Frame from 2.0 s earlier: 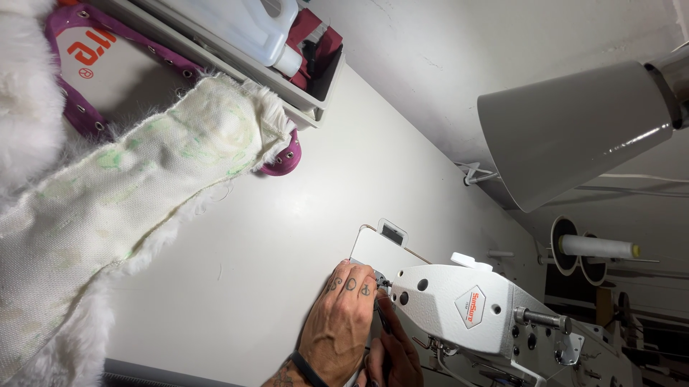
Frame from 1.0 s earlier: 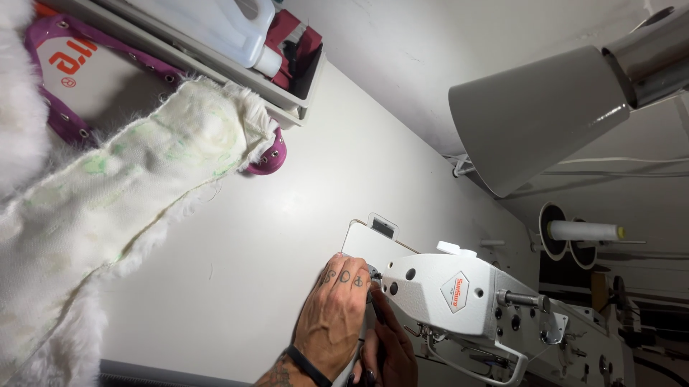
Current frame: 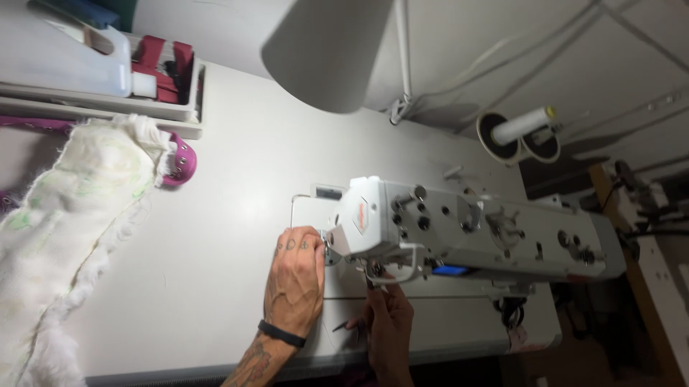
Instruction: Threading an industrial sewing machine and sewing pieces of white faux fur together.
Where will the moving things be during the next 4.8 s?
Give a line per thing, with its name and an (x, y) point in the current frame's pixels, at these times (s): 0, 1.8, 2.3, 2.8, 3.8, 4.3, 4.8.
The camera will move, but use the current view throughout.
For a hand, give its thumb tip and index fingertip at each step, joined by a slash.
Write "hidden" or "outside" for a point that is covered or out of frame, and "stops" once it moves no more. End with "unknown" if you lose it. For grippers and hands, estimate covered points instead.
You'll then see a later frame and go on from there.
dark metal thread snips: (343, 325) hidden hidden hidden (310, 323) (315, 321) (318, 322)

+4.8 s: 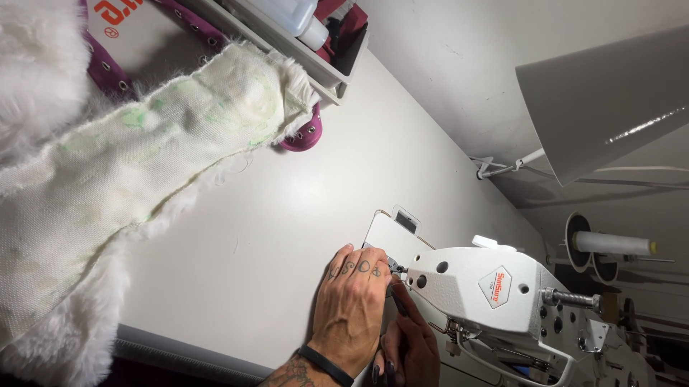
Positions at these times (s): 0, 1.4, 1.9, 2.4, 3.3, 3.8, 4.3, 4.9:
dark metal thread snips: (382, 372) (383, 371) (386, 369) (387, 368) (391, 377) (392, 382) (387, 371) hidden
white sewing thread: hidden hidden hidden hidden hidden (366, 263) (354, 289) (351, 292)
left hand: (384, 278)/(388, 273) (384, 286)/(389, 272) (380, 288)/(389, 268) (388, 281)/(392, 273) (405, 292)/(403, 295) (407, 295)/(403, 300) (408, 348)/(402, 348) (406, 341)/(402, 346)
right hand: (402, 318)/(390, 281) (401, 319)/(391, 282) (408, 321)/(399, 286) (414, 323)/(401, 290) (436, 339)/(426, 322) (437, 343)/(429, 319) (386, 372)/(421, 349) (396, 373)/(401, 366)

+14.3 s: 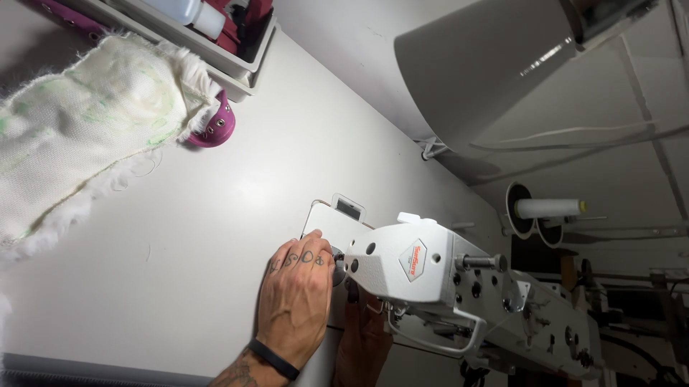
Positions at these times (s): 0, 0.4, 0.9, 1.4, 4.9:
left hand: (327, 263)/(331, 259) (332, 267)/(333, 273) (341, 273)/(339, 278) (335, 277)/(330, 278) unknown

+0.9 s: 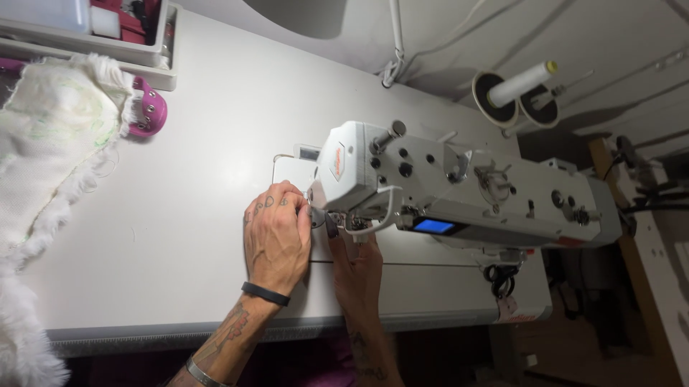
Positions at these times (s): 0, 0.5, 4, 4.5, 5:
dark metal thread snips: (332, 227) hidden hidden hidden (329, 246)

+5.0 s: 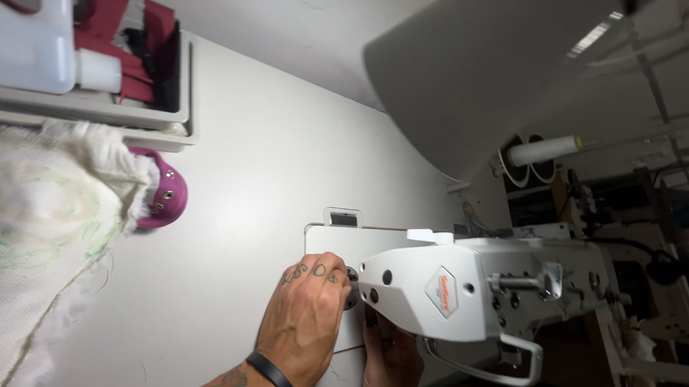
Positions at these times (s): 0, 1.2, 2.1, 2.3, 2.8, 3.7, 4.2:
dark metal thread snips: (369, 315) (366, 319) (364, 355) (364, 364) (363, 369) (360, 379) (360, 375)
white sewing thread: hidden hidden (349, 309) (351, 314) (356, 324) (363, 325) (362, 325)
left hand: (341, 284)/(348, 289) (352, 296)/(349, 304) (349, 302)/(342, 305) (352, 304)/(344, 305) (352, 308)/(344, 309) (356, 313)/(343, 321) (359, 312)/(351, 312)
right hand: (366, 327)/(378, 310) (366, 336)/(367, 314) (398, 333)/(392, 315) (382, 335)/(373, 326) (372, 318)/(365, 324) (376, 322)/(368, 330) (373, 320)/(368, 334)

